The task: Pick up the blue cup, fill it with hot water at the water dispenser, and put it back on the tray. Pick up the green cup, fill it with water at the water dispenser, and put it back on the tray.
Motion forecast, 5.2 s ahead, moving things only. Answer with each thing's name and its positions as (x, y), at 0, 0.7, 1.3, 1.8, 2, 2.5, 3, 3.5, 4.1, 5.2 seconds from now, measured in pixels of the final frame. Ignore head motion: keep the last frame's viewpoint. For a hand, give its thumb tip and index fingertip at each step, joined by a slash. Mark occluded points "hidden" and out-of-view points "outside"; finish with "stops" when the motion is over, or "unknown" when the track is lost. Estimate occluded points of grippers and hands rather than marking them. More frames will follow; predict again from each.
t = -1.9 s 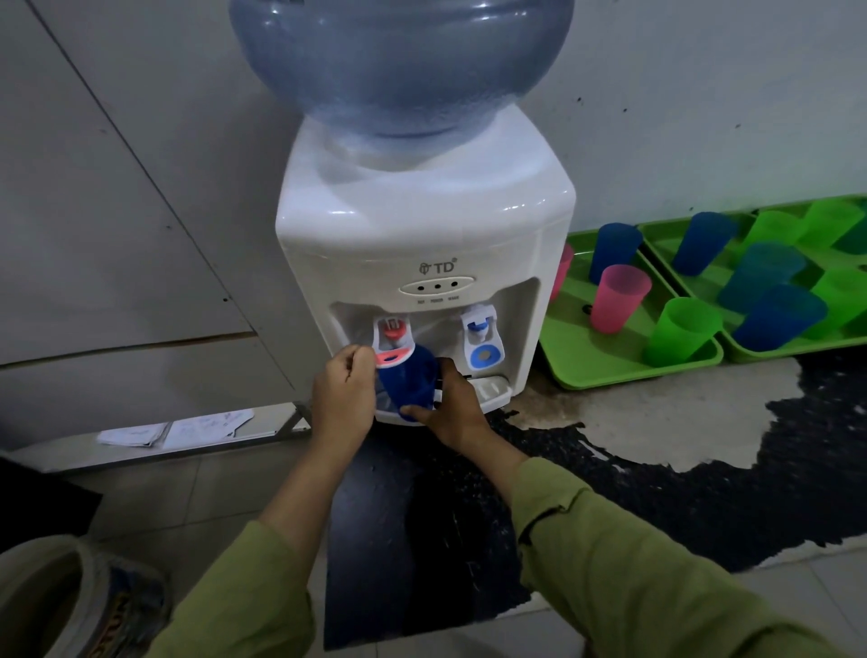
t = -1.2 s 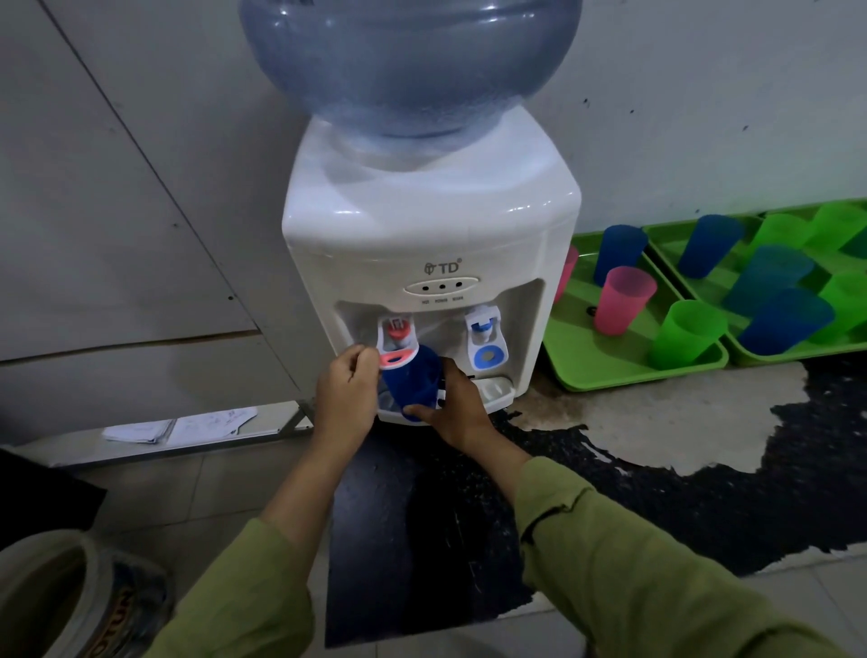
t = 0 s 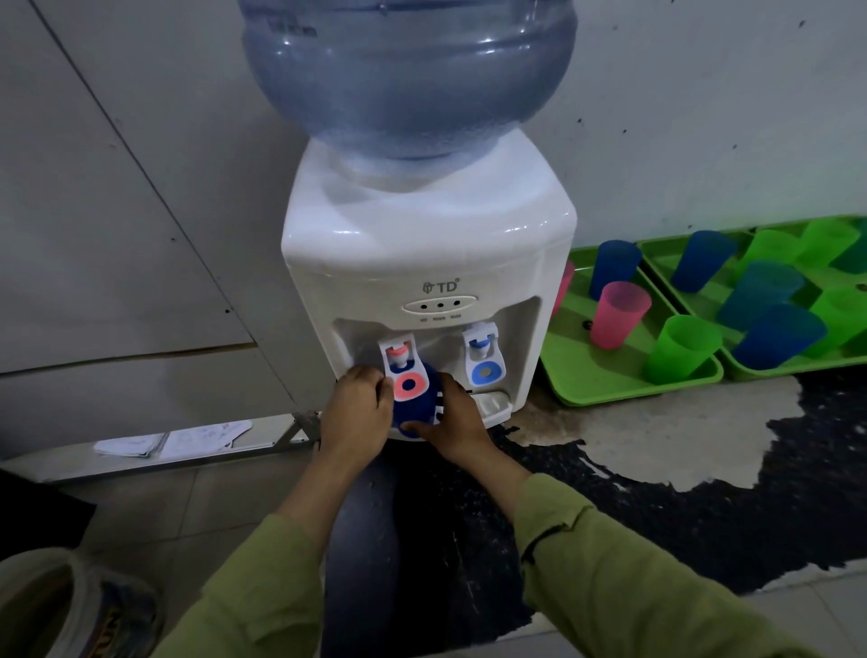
dark blue plastic cup: (416, 403) (429, 426) (534, 424) (607, 345) (601, 347) (597, 357) (602, 362) stops
bright green plastic cup: (681, 349) (681, 349) (681, 349) (681, 349) (681, 349) (681, 349) (681, 349) (684, 338) (595, 360) (485, 396)
left hand: (384, 375)/(383, 395) (436, 456)/(414, 403) (546, 446)/(513, 396) (626, 361)/(587, 326) (620, 360)/(580, 330) (617, 368)/(573, 340) (622, 382)/(581, 359) (560, 424)/(548, 411) (477, 420)/(475, 407) (471, 436)/(456, 388)
right hand: (400, 425)/(423, 377) (429, 451)/(442, 410) (579, 434)/(578, 397) (642, 423)/(630, 380) (653, 428)/(630, 382) (676, 424)/(649, 385) (691, 386)/(724, 349) (677, 351)/(712, 332) (579, 382)/(619, 347) (477, 413)/(501, 372)

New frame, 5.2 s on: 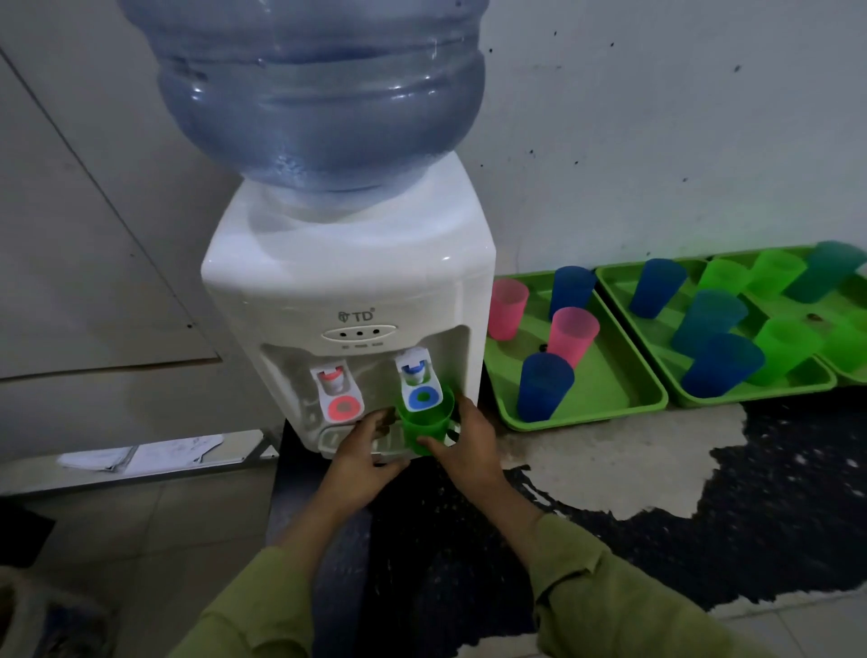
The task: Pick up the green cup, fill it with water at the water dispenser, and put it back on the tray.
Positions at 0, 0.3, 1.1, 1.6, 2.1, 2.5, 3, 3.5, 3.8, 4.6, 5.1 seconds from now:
bright green plastic cup: (427, 421) (423, 419) (420, 417) (422, 414) (422, 416) (420, 416) (421, 416) (423, 422) (421, 420) (424, 444) (525, 444)
left hand: (408, 461)/(396, 413) (434, 443)/(403, 395) (432, 437)/(405, 394) (434, 434)/(401, 391) (433, 435)/(401, 395) (431, 436)/(399, 393) (433, 434)/(400, 390) (434, 434)/(404, 397) (428, 435)/(404, 396) (434, 461)/(402, 420) (548, 466)/(510, 417)
right hand: (415, 438)/(443, 396) (450, 421)/(449, 395) (450, 380)/(465, 400) (464, 339)/(499, 291) (462, 329)/(482, 273) (463, 329)/(482, 275) (464, 329)/(482, 331) (440, 386)/(455, 397) (432, 384)/(442, 392) (485, 418)/(492, 405) (599, 429)/(600, 424)

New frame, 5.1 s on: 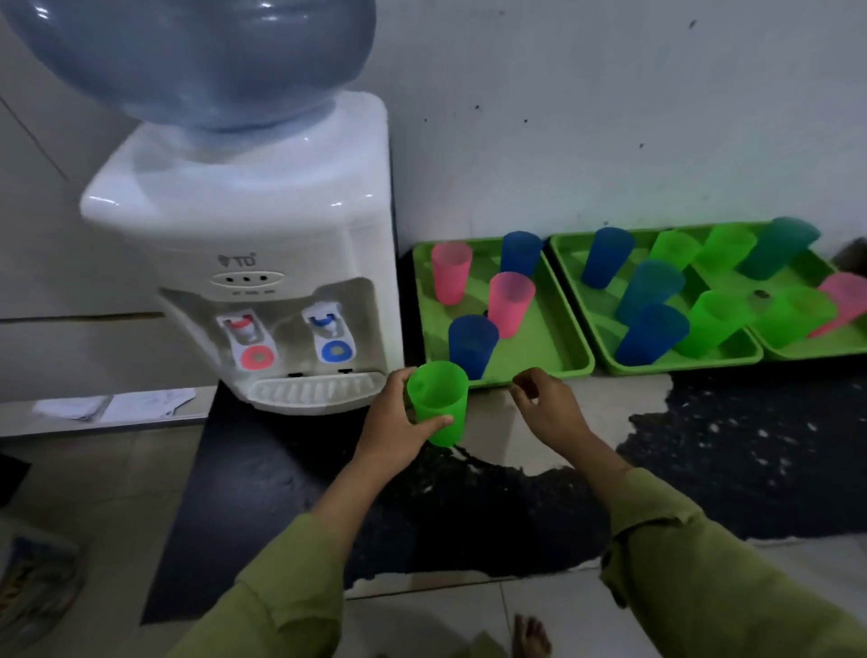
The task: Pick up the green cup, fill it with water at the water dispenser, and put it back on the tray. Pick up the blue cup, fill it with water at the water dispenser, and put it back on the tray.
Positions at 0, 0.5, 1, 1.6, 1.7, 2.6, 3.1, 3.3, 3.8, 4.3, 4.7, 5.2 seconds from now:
bright green plastic cup: (439, 400) (540, 345) (543, 333) (549, 337) stops
dark blue plastic cup: (652, 334) (652, 334) (652, 334) (652, 334) (652, 334) (655, 331) (659, 323) (615, 351) (415, 413) (341, 392) (342, 370) (347, 372)
left hand: (452, 421)/(423, 373) (564, 357)/(525, 317) (568, 345)/(530, 310) (571, 349)/(532, 310) (576, 347)/(539, 310) (672, 351)/(638, 312) (684, 346)/(642, 305) (646, 372)/(596, 330) (438, 431)/(401, 391) (358, 394)/(320, 365) (358, 383)/(327, 348) (334, 366)/(321, 340)
right hand: (513, 389)/(517, 386) (584, 377)/(577, 360) (592, 384)/(580, 371) (619, 388)/(602, 368) (636, 388)/(618, 372) (686, 381)/(685, 352) (677, 388)/(681, 360) (651, 402)/(653, 381) (496, 422)/(498, 397) (396, 384)/(400, 344) (390, 378)/(394, 341) (339, 409)/(364, 368)

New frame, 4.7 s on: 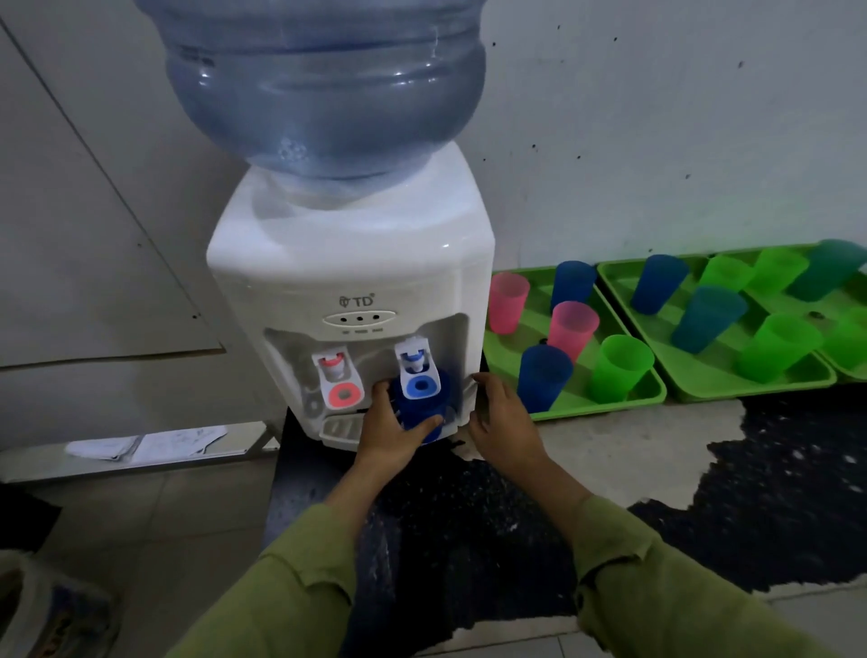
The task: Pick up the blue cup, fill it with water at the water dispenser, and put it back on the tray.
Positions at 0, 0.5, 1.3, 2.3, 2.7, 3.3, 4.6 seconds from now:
left hand: (441, 417)/(405, 383) (420, 401)/(403, 375) (394, 386)/(399, 400) (379, 397)/(393, 385) (402, 427)/(391, 415) (438, 428)/(404, 388) (434, 428)/(409, 390)
right hand: (474, 412)/(473, 374) (420, 444)/(440, 402) (410, 431)/(433, 392) (416, 435)/(437, 402) (451, 420)/(451, 404) (453, 337)/(452, 372) (436, 381)/(451, 397)

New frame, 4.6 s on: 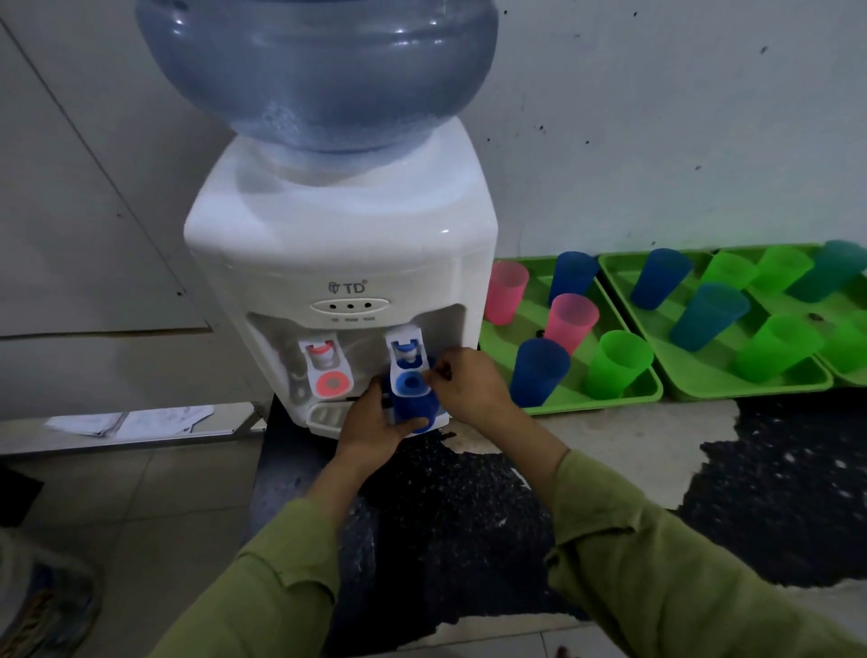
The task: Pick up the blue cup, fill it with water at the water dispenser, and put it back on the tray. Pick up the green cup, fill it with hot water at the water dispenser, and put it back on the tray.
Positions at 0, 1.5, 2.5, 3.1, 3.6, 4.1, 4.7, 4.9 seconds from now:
dark blue plastic cup: (416, 403) (711, 412) (709, 352) stops
bright green plastic cup: (776, 349) (776, 349) (776, 349) (778, 347) (800, 346) (575, 402) (369, 420) (353, 407)
left hand: (426, 420)/(401, 380) (729, 441)/(689, 400) (725, 375)/(690, 347) (729, 380)/(696, 345) (676, 402)/(658, 371) (473, 433)/(471, 413) (310, 396)/(307, 390) (304, 388)/(298, 379)
right hand: (429, 372)/(445, 390) (734, 414)/(733, 380) (785, 393)/(801, 376) (776, 350)/(822, 322) (791, 356)/(848, 324) (556, 425)/(603, 379) (347, 450)/(378, 396) (328, 432)/(359, 386)

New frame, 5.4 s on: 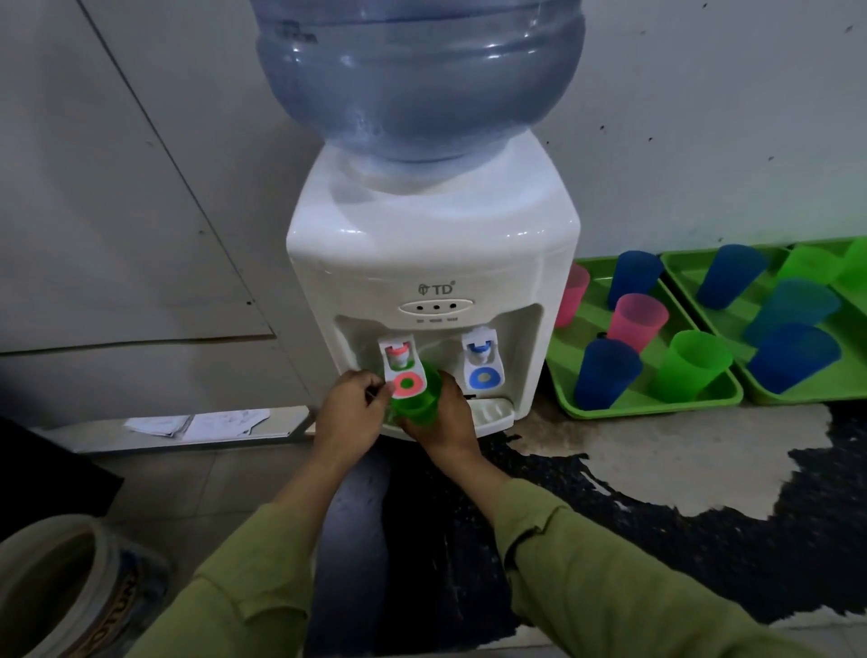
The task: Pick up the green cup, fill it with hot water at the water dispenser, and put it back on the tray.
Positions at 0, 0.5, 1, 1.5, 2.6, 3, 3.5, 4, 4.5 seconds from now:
bright green plastic cup: (417, 395) (418, 394) (416, 393) (414, 393) (414, 393) (418, 396) (415, 411) (489, 440) (710, 432)
left hand: (391, 384)/(383, 398) (376, 388)/(381, 403) (367, 387)/(376, 404) (362, 375)/(364, 400) (364, 378)/(367, 401) (380, 389)/(381, 408) (383, 385)/(387, 391) (433, 435)/(436, 439) (649, 442)/(650, 438)
right hand: (390, 413)/(417, 376) (392, 422)/(416, 380) (389, 430)/(418, 380) (394, 426)/(423, 380) (391, 429)/(422, 382) (393, 427)/(420, 384) (394, 429)/(415, 402) (475, 473)/(498, 427) (706, 461)/(730, 420)

